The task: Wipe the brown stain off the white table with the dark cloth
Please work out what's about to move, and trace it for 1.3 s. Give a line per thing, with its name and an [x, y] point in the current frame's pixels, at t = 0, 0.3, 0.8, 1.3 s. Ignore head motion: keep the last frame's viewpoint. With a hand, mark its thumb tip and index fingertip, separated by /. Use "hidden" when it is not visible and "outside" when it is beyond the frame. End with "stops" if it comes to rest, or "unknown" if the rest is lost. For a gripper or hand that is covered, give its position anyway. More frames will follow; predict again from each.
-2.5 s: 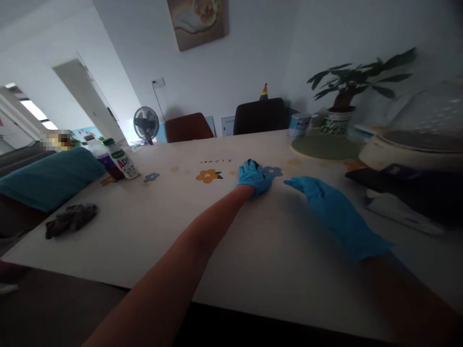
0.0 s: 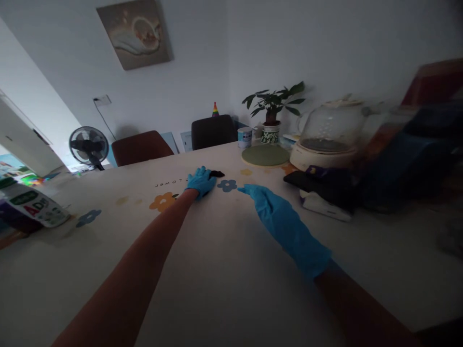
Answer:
dark cleaning cloth: [215, 174] [201, 168] [214, 181] [226, 220]
left hand: [215, 177]/[210, 172] [200, 170]/[195, 169] [212, 190]/[213, 179] [220, 250]/[227, 222]

